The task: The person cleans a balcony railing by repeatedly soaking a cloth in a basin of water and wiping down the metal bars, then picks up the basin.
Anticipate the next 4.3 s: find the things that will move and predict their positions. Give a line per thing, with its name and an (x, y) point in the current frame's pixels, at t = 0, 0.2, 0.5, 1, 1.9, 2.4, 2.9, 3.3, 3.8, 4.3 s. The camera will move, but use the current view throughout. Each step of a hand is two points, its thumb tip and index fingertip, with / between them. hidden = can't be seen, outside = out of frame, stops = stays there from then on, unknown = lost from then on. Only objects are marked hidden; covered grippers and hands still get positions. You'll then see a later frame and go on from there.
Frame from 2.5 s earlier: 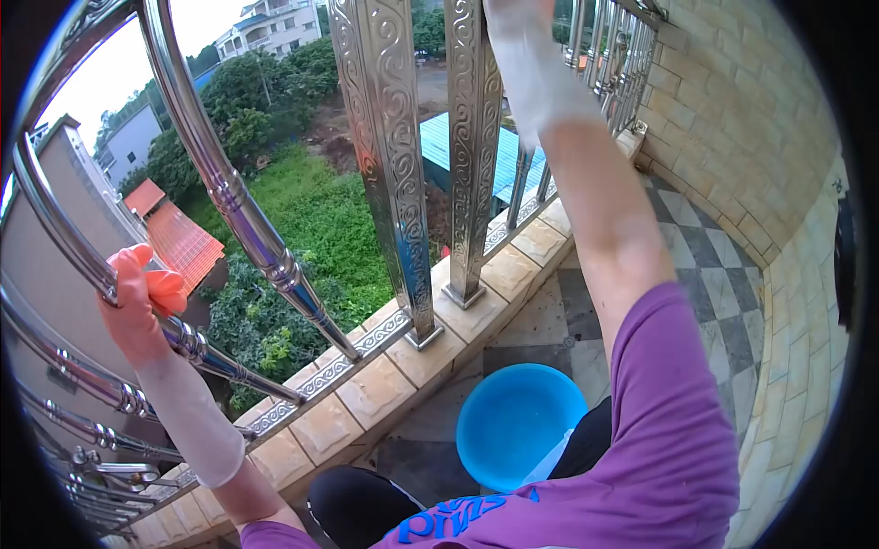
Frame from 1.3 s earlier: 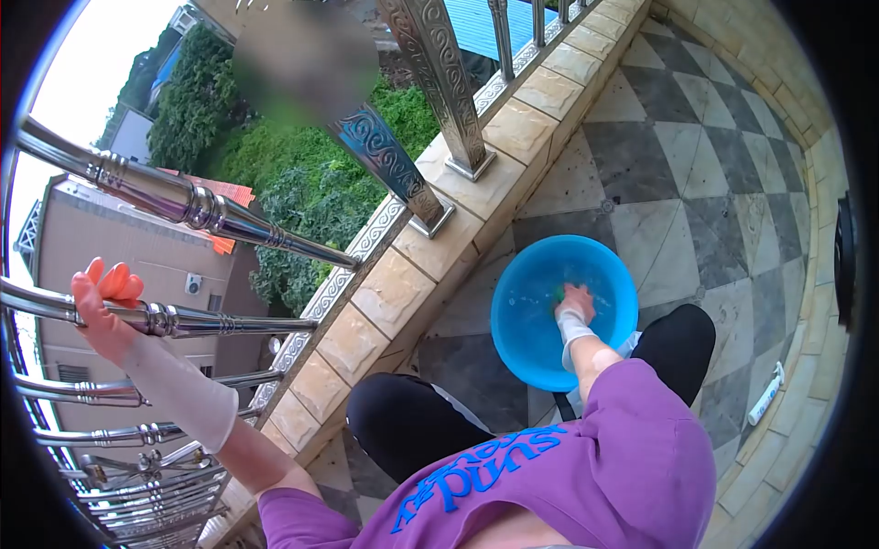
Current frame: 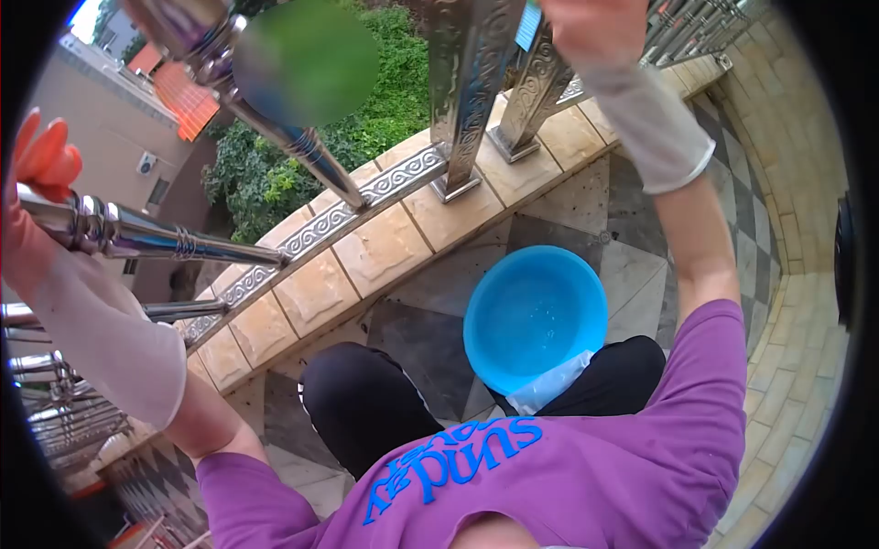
green cloth: (512, 161) (502, 125) (508, 175) (524, 304) hidden outside hidden hidden hidden hidden
right hand: (556, 6)/(548, 3) (495, 114)/(501, 122) (517, 182)/(512, 180) (521, 303)/(525, 295) unknown

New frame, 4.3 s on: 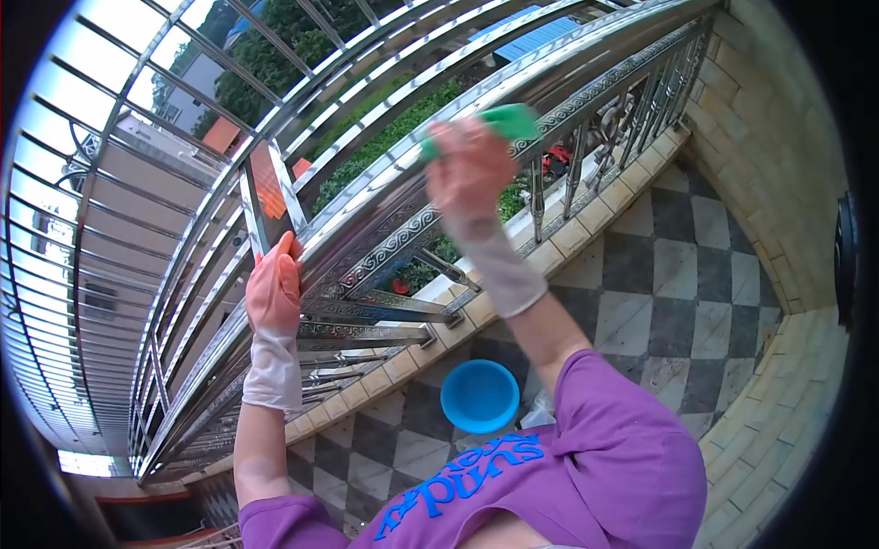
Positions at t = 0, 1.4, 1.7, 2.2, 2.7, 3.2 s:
green cloth: (494, 128) (542, 47) (332, 188) (245, 284) (176, 403) (212, 347)
left hand: (286, 259)/(289, 238) (281, 260)/(275, 241) (273, 262)/(253, 232) (210, 413)/(193, 400) (205, 464)/(192, 456) (212, 483)/(201, 478)
right hand: (434, 145)/(441, 126) (540, 43)/(552, 44) (362, 202)/(373, 202) (242, 292)/(246, 296) (174, 390)/(175, 391) (211, 349)/(210, 342)

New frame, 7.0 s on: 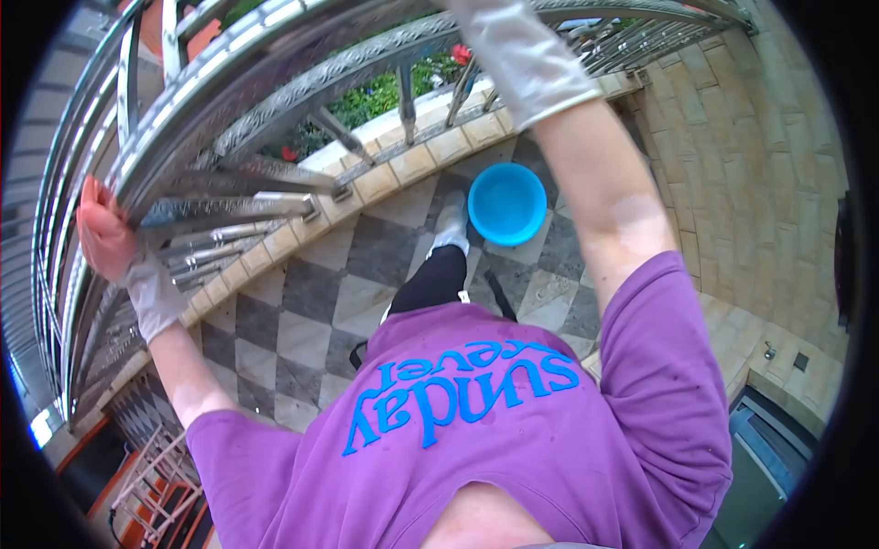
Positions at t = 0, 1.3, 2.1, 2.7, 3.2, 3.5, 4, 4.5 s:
green cloth: hidden (549, 188) (494, 215) (534, 133) (531, 47) (638, 18) hidden hidden

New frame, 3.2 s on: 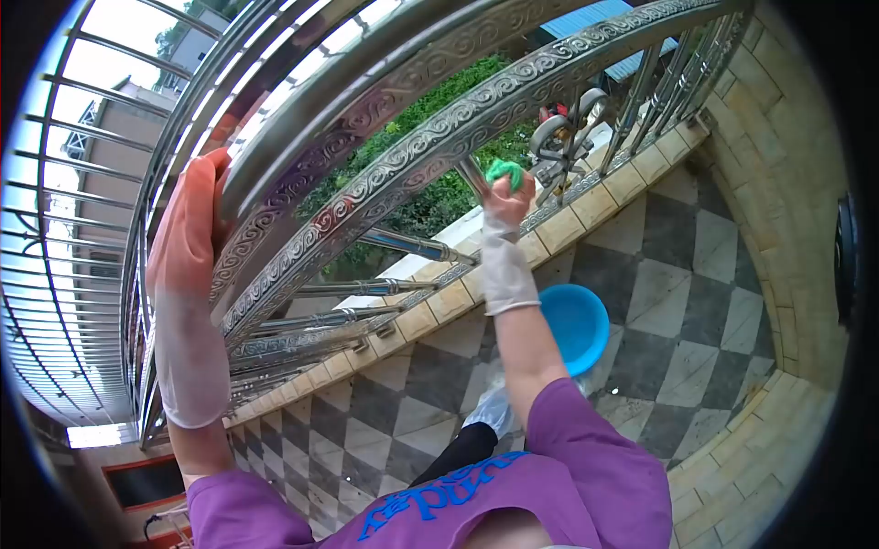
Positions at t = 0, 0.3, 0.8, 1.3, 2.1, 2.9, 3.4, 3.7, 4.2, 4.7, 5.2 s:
green cloth: (504, 173) (599, 73) hidden hidden hidden (745, 5) (731, 16) hidden hidden hidden outside
left hand: (196, 166)/(233, 159) (208, 176)/(220, 176) (202, 167)/(221, 162) (215, 117)/(230, 106) unknown
right hand: (492, 173)/(507, 166) (595, 77)/(608, 60) (231, 245)/(239, 238) (638, 11)/(649, 19) unknown

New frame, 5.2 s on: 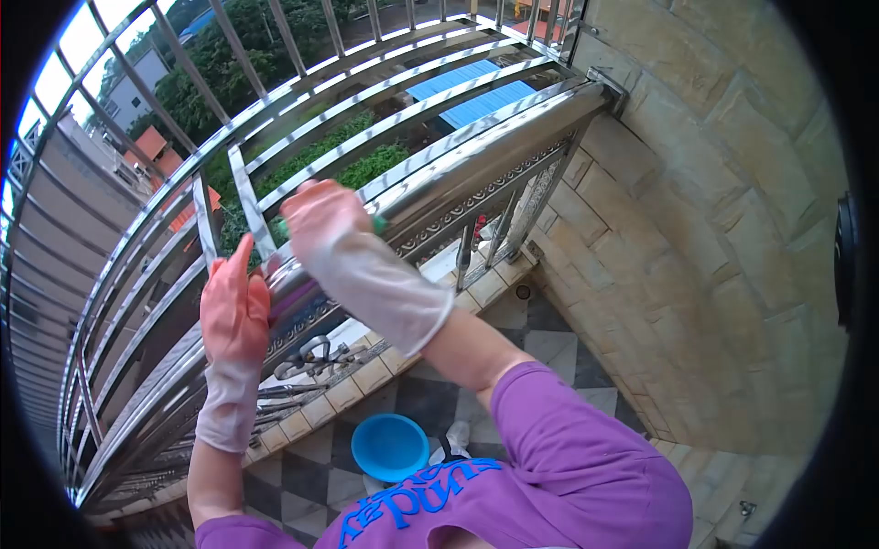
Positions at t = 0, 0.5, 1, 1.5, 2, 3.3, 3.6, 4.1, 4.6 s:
green cloth: (330, 224) (337, 200) (127, 424) (341, 453) (393, 441) (385, 436) (296, 407) (282, 396) (326, 390)
left hand: (256, 281)/(245, 247) (131, 412)/(115, 384) (107, 473)/(96, 455) (210, 473)/(201, 459) (270, 447)/(252, 452) (246, 410)/(244, 401) stops
right hand: (323, 222)/(326, 219) (334, 206)/(337, 194) (125, 433)/(123, 426) (339, 456)/(340, 453) (396, 439)/(396, 436) (384, 433)/(382, 428) (298, 408)/(294, 404) (282, 393)/(275, 395) (326, 389)/(317, 386)

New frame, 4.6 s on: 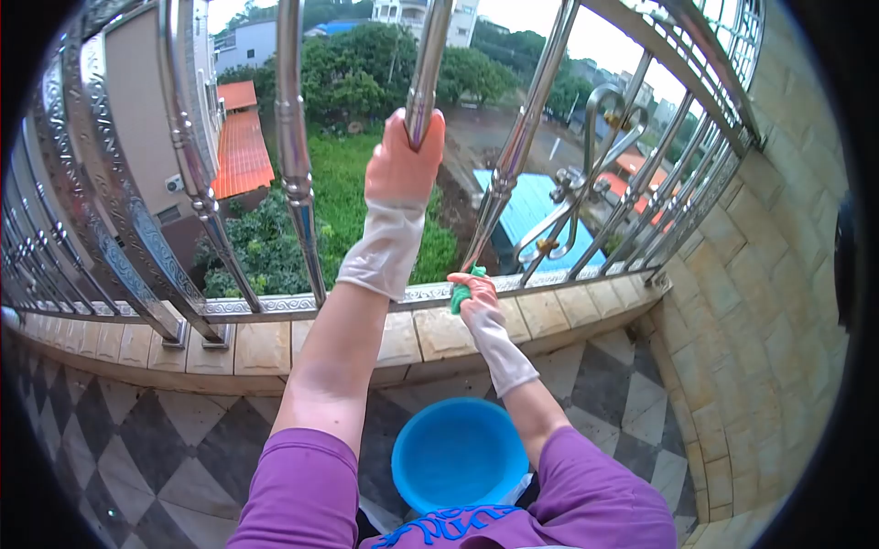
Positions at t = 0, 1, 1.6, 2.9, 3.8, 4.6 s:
green cloth: (463, 291) (411, 372) (475, 438) (385, 186) (394, 65) (420, 386)
left hand: (438, 123)/(413, 125) (316, 128)/(317, 141) (313, 129)/(309, 141) (310, 131)/(310, 148) stops
right hand: (464, 288)/(455, 275) (424, 364)/(418, 344) (468, 454)/(481, 434) (396, 156)/(402, 151) (408, 36)/(418, 22) (427, 386)/(425, 379)

